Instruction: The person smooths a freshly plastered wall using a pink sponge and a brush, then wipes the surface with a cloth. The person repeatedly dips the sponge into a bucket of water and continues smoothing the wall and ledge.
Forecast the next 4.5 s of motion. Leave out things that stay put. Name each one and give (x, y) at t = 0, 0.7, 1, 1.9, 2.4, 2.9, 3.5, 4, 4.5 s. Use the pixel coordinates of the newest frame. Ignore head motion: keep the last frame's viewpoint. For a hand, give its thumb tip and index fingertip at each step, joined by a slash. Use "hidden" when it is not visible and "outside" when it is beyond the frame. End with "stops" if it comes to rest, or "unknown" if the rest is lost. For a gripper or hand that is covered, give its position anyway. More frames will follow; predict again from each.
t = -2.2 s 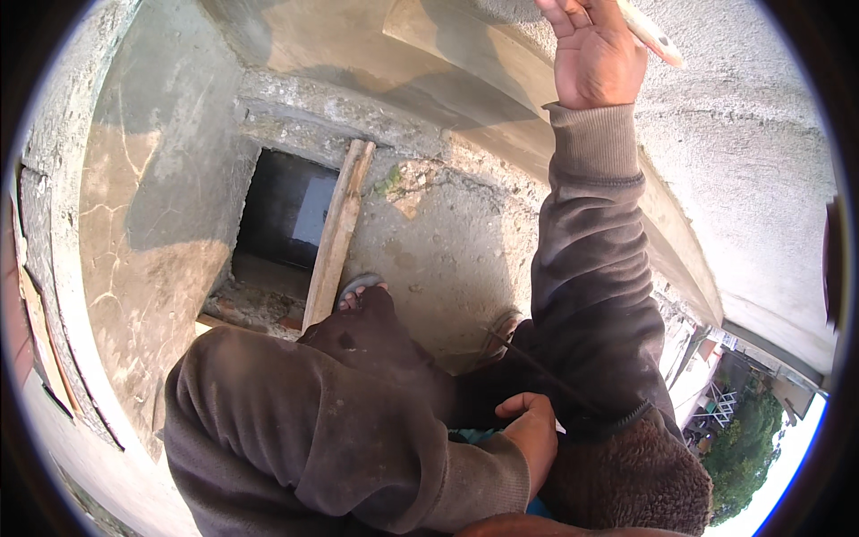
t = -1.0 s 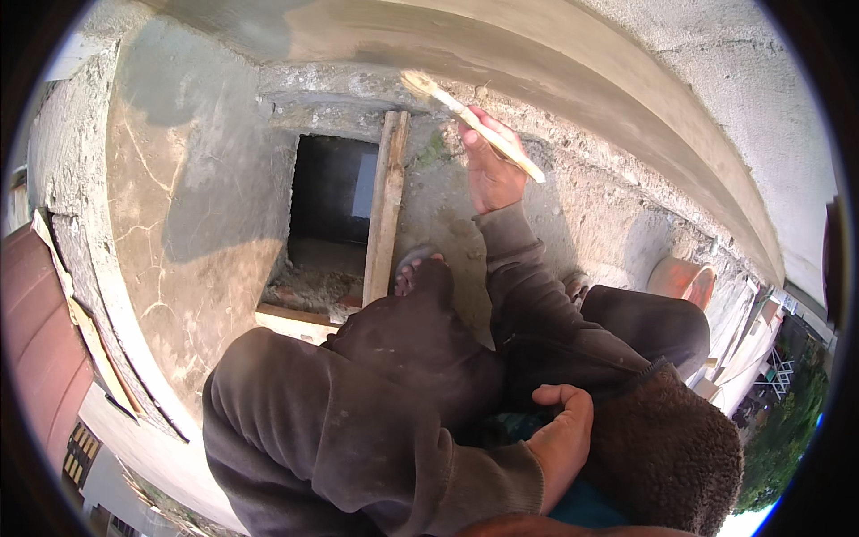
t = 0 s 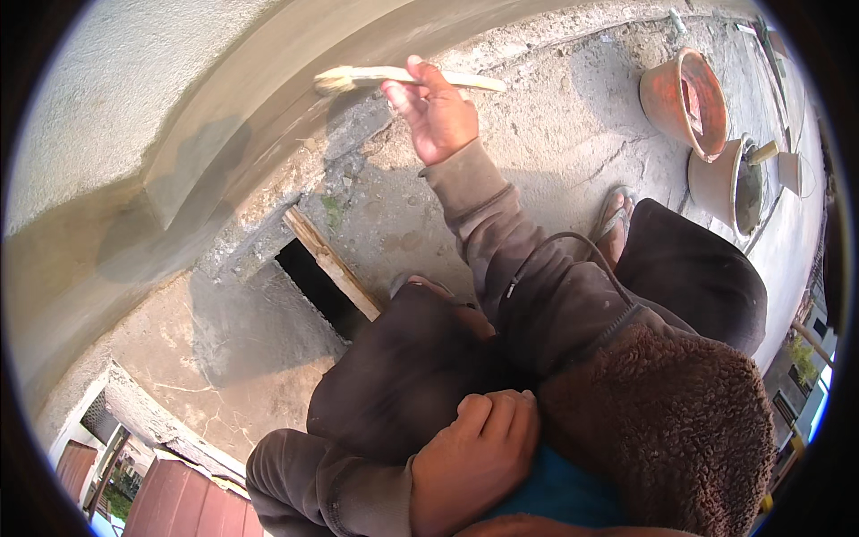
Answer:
paintbrush with pale handle: (396, 77) (349, 125) (603, 4) (676, 68) (707, 107) (735, 131) (693, 67) (688, 16) (692, 16)
left hand: (504, 440)/(517, 405) (517, 408)/(525, 365) (531, 377)/(540, 332) (520, 199)/(515, 174) unknown
right hand: (417, 63)/(409, 69) (362, 114)/(356, 119) (616, 7)/(604, 5) (697, 16)/(688, 9) (701, 94)/(704, 98) (732, 120)/(732, 122) (697, 62)/(687, 66) (690, 10)/(684, 14) (698, 24)/(690, 20)

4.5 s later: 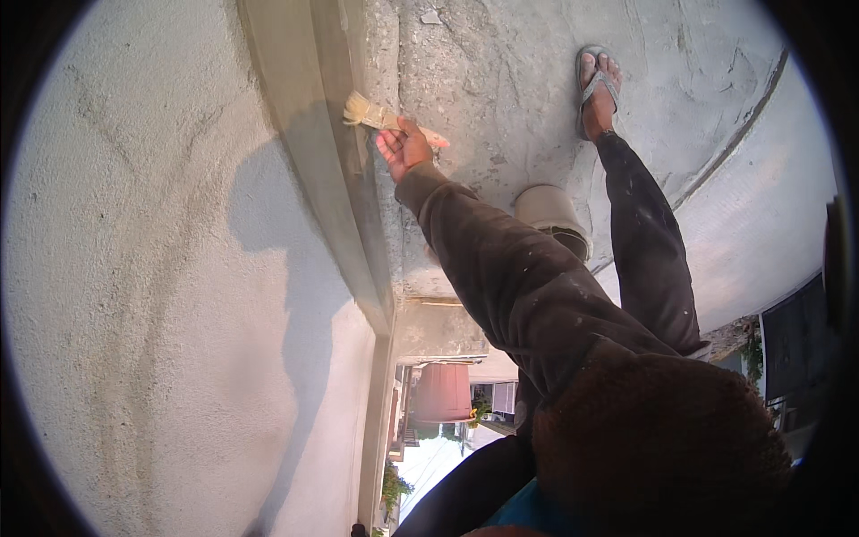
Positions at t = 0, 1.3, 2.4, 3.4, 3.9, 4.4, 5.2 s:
paintbrush with pale handle: (391, 122) (370, 1) hidden hidden outside hidden (519, 201)
right hand: (403, 117)/(397, 119) outside unknown

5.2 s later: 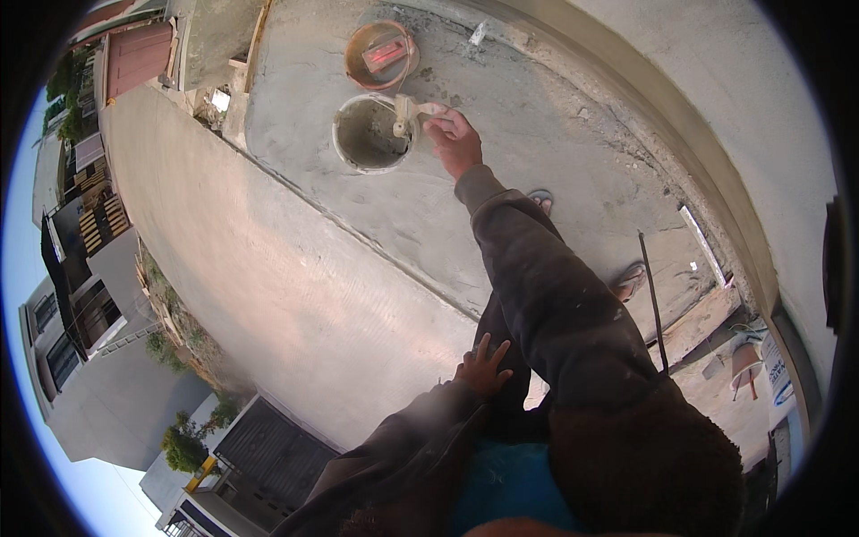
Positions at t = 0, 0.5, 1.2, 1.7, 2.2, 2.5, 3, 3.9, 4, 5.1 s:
paintbrush with pale handle: (420, 111) (384, 44) (384, 44) (384, 44) (384, 44) (384, 44) (384, 44) hidden hidden hidden
folded tan smoothing cloth: (716, 368) (716, 368) (716, 368) (716, 368) (716, 368) (716, 368) (716, 368) (716, 368) (715, 368) (771, 307)
left hand: (511, 374)/(507, 340) (474, 393)/(483, 367) (380, 432)/(384, 418) (422, 414)/(423, 390) (445, 351)/(443, 325) (516, 342)/(520, 319) (613, 427)/(616, 409) (723, 293)/(718, 287) (724, 291)/(720, 286) (773, 282)/(771, 277)
right hand: (437, 126)/(442, 116) (563, 336)/(571, 321) (523, 484)/(522, 479) (495, 478)/(500, 470) (493, 466)/(499, 456) (550, 452)/(556, 447) (606, 485)/(606, 484) (705, 373)/(711, 378) (704, 374)/(711, 379) (772, 339)/(782, 324)

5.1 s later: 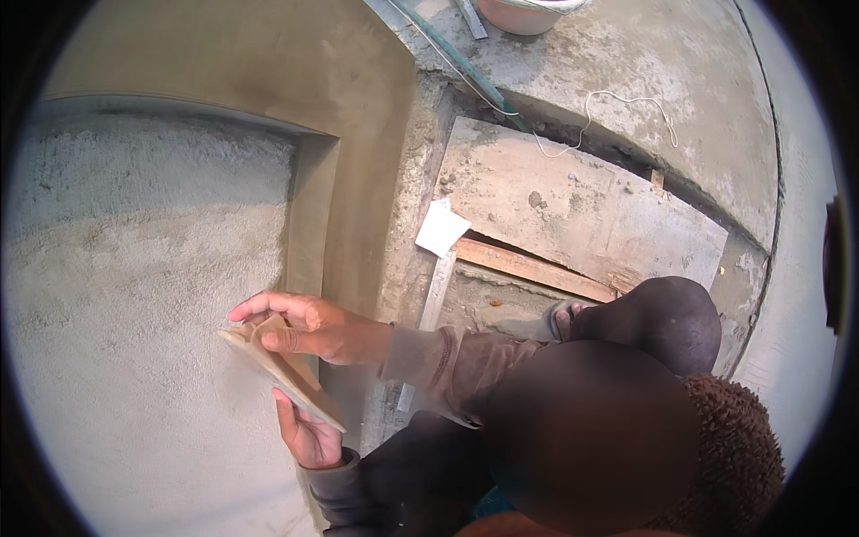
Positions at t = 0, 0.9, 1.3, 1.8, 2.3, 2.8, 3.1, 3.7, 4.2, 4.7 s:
folded tan smoothing cloth: (279, 368) (329, 86) (358, 79) (366, 90) (374, 95) (347, 97) (354, 185) (348, 185) (345, 202) (343, 244)
left hand: (271, 395)/(282, 364) (319, 393)/(313, 383) (328, 378)/(320, 367) (336, 381)/(328, 367) (338, 376)/(329, 365) (341, 378)/(331, 365) (344, 379)/(335, 363) (344, 393)/(333, 375) (352, 405)/(338, 385) (348, 417)/(332, 398)
right hand: (261, 331)/(234, 318) (358, 48)/(359, 41) (349, 57)/(352, 54) (353, 60)/(356, 55) (357, 76)/(360, 76) (332, 67)/(344, 57) (356, 149)/(379, 137) (349, 146)/(355, 147) (340, 176)/(347, 172) (378, 122)/(387, 123)

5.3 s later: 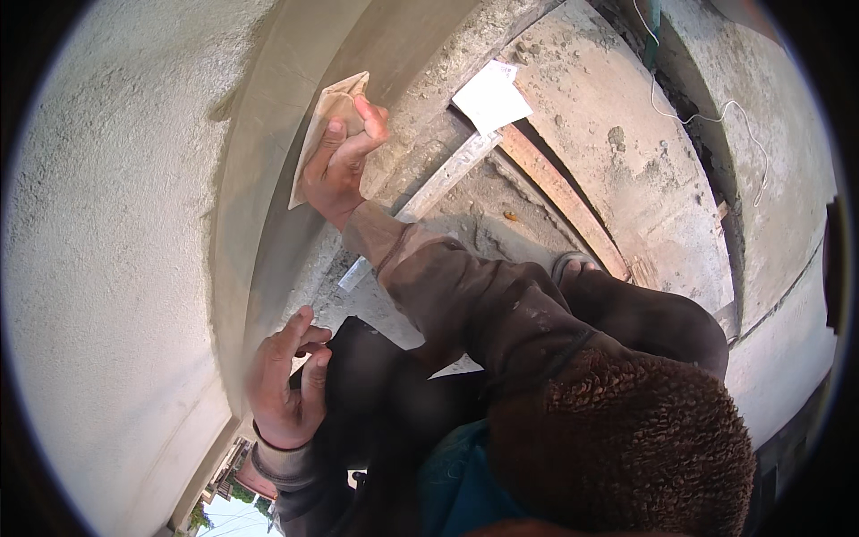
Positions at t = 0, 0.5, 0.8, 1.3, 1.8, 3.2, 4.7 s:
folded tan smoothing cloth: (326, 134) (340, 88) (313, 157) (322, 119) (350, 56) (509, 54) outside
left hand: (317, 358)/(295, 316) (311, 393)/(282, 358) (324, 399)/(296, 364) (317, 414)/(286, 375) (300, 427)/(269, 393) (380, 457)/(398, 455) (389, 434)/(413, 427)
right hand: (361, 75)/(395, 54) (366, 60)/(397, 42) (354, 86)/(387, 65) (336, 103)/(372, 76) (394, 14)/(419, 3) (498, 1)/outside outside

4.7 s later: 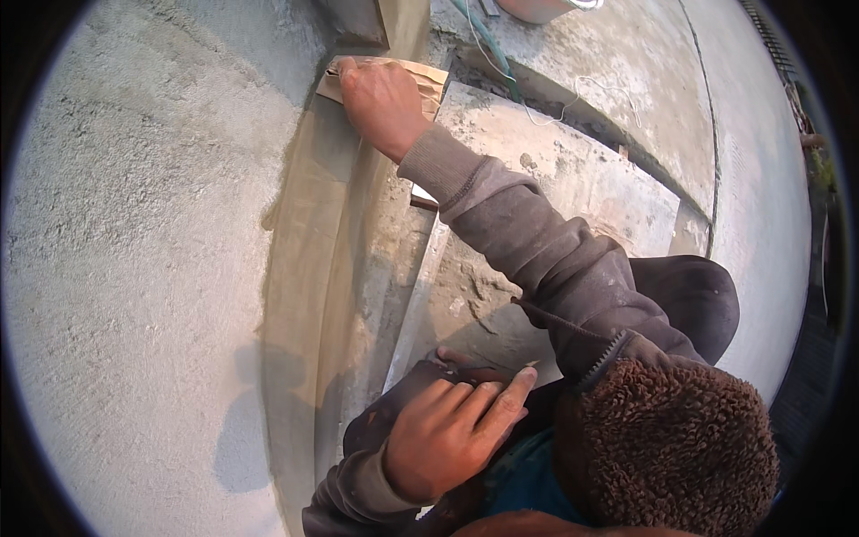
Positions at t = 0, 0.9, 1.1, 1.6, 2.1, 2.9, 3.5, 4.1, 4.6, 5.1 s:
folded tan smoothing cloth: (383, 85) (365, 101) (342, 204) (317, 287) (303, 260) (309, 347) (324, 208) (309, 277) (327, 191) (361, 139)
left hand: (513, 411)/(528, 369) (517, 411)/(533, 372) (518, 418)/(543, 383) (532, 440)/(548, 404) (527, 435)/(545, 409) (539, 445)/(552, 419) (525, 449)/(535, 421) (534, 439)/(541, 416) (518, 438)/(531, 413) (526, 452)/(536, 427)
right hand: (354, 85)/(349, 76) (349, 98)/(330, 86) (327, 208)/(309, 200) (322, 283)/(304, 291) (307, 254)/(288, 265) (308, 352)/(298, 359) (322, 229)/(305, 227) (308, 254)/(292, 243) (315, 192)/(303, 180) (335, 137)/(339, 112)

